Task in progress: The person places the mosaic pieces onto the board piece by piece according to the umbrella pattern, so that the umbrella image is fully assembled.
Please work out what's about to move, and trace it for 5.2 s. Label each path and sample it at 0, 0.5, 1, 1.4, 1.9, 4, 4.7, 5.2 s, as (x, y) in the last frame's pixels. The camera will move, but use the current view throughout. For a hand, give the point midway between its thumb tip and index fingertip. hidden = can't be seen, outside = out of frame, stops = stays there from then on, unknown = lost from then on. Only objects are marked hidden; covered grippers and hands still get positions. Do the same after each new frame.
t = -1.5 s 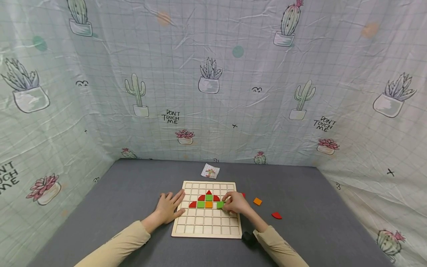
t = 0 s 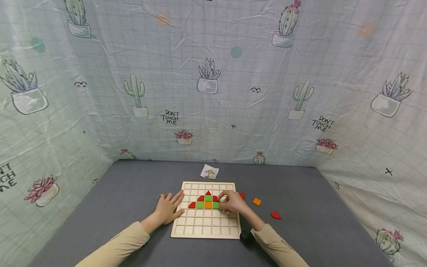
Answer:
red quarter-circle tile: (276, 215) (276, 215) (276, 215) (276, 215) hidden (273, 213) (272, 213) (268, 211)
right hand: (217, 205) (226, 203) (226, 211) (220, 212) (233, 210) (271, 216) (271, 217) (266, 213)

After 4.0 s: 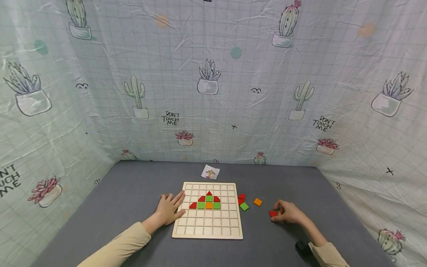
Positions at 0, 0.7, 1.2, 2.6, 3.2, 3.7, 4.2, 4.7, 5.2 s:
red quarter-circle tile: (274, 214) (273, 214) (268, 211) (236, 206) (228, 206) (224, 206) stops
right hand: (272, 216) (272, 218) (267, 214) (234, 208) (227, 208) (224, 207) (224, 208) (226, 204) (241, 203)

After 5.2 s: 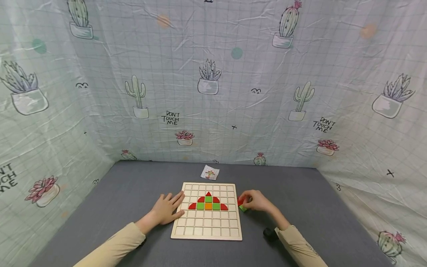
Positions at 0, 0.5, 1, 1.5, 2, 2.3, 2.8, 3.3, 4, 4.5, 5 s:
green square tile: (244, 208) (244, 208) (244, 208) (245, 210) (245, 210) (244, 210) (236, 211) (230, 213) (216, 214) (211, 213) (208, 213)
left hand: (183, 204) (179, 217) (178, 225) stops
right hand: (240, 204) (246, 207) (246, 209) (247, 211) (247, 211) (246, 211) (238, 213) (231, 215) (219, 216) (213, 215) (209, 215)

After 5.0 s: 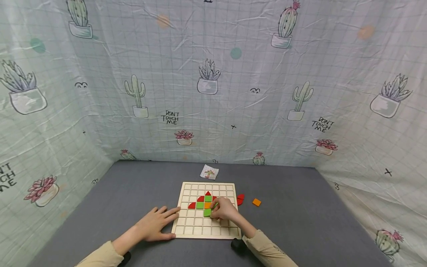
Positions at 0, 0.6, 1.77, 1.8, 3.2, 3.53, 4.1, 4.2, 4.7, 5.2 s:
right hand: (209, 214) (209, 215) (222, 213) (223, 212) (257, 203) (256, 203) (258, 205) stops

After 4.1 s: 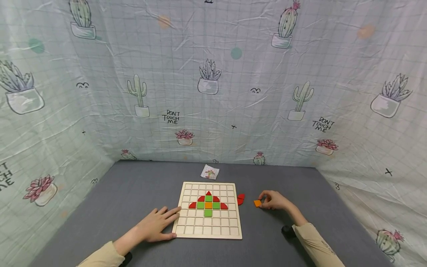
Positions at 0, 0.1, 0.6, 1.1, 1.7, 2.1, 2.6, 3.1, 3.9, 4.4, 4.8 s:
orange square tile: (258, 203) (258, 203) (258, 203) (258, 205) (253, 209) (247, 213) (236, 217) (224, 218) (210, 220) stops
right hand: (259, 204) (259, 205) (260, 205) (261, 206) (255, 210) (249, 214) (238, 219) (226, 221) (212, 223) stops

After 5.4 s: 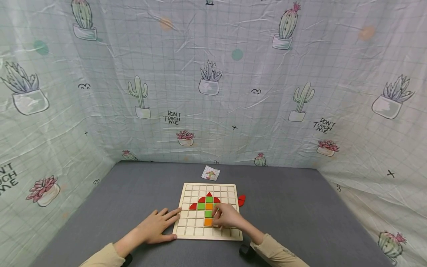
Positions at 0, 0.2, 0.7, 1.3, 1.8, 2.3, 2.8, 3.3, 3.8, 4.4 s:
red wedge-shaped tile: (242, 197) (242, 197) (242, 197) (242, 197) (242, 198) (244, 198) (249, 202) (251, 205) (251, 204) (247, 209)
right hand: (211, 222) (213, 220) (223, 215) (240, 202) (242, 199) (243, 200) (249, 202) (249, 206) (250, 206) (247, 211)

